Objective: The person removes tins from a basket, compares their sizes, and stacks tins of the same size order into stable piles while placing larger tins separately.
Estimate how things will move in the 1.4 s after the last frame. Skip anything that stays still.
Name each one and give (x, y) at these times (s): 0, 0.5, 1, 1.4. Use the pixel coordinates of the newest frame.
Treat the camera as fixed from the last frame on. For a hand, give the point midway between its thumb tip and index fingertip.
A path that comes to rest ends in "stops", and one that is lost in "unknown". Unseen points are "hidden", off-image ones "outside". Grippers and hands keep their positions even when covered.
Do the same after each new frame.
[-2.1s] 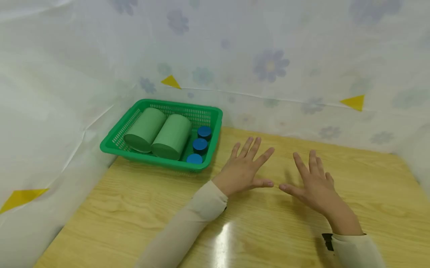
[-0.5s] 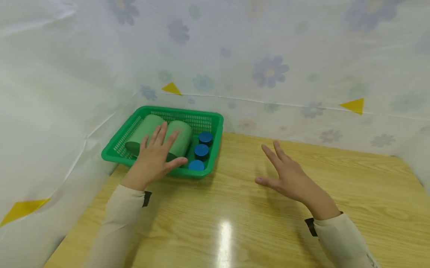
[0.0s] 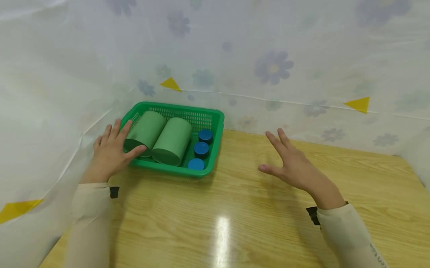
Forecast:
left hand: (139, 133) (127, 137) (121, 140) (121, 140)
right hand: (265, 149) (246, 136) (218, 125) (205, 119)

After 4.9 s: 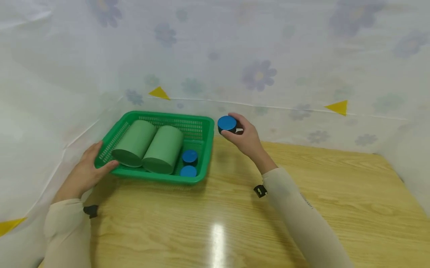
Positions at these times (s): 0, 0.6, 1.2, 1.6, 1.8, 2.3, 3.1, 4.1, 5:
small blue round tin: (227, 125) (252, 143) (263, 148) (265, 150) stops
right hand: (227, 123) (252, 140) (265, 145) (267, 148) (266, 148) (266, 150) (269, 139) (218, 137) (179, 136)

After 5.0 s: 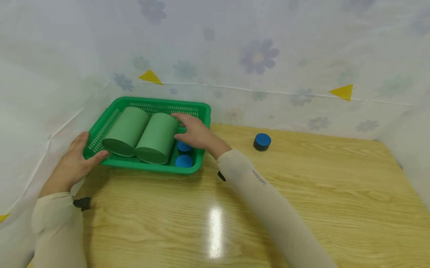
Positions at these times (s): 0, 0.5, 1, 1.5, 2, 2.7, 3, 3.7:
small blue round tin: (184, 147) (184, 147) (181, 147) (177, 140) (176, 132) (179, 125) (184, 121) (214, 126)
right hand: (174, 125) (178, 136) (179, 136) (176, 133) (174, 127) (179, 120) (183, 118) (214, 123)

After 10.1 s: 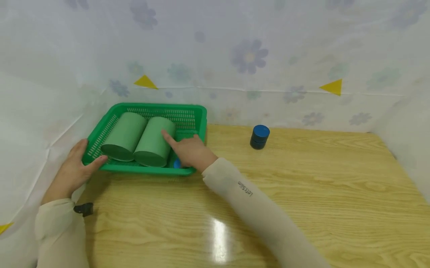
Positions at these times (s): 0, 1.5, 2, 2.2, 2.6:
small blue round tin: (178, 163) (169, 148) (171, 136) (172, 134) (175, 130)
right hand: (172, 146) (167, 139) (170, 130) (173, 128) (176, 127)

